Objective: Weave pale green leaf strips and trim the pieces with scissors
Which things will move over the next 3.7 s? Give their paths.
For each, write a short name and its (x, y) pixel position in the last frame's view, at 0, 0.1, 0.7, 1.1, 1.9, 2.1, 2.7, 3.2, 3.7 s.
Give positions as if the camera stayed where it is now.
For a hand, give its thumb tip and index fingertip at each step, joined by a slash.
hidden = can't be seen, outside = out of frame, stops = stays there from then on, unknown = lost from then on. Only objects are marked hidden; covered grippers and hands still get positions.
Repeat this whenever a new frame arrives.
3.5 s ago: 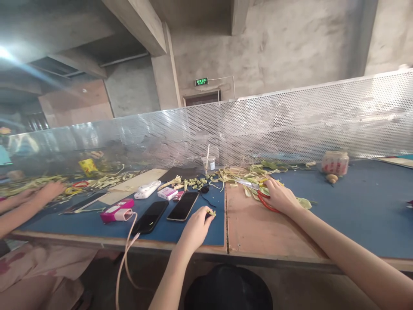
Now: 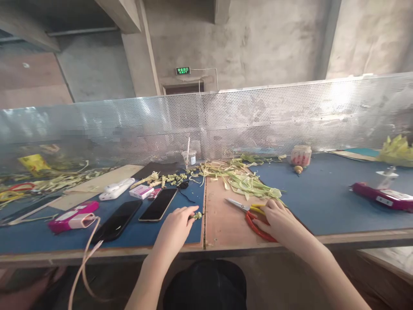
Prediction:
scissors with red and yellow handles: (256, 216) (253, 214) (239, 162) (246, 171) (231, 178) (231, 179) stops
small woven pale green leaf piece: (198, 215) (199, 212) (212, 173) (210, 168) stops
left hand: (193, 219)/(200, 210) (196, 216)/(202, 209) (216, 173)/(214, 170) (214, 170)/(212, 168) stops
right hand: (256, 218)/(263, 218) (254, 216)/(260, 214) (238, 167)/(247, 163) (241, 167)/(242, 171) (227, 179)/(232, 184) stops

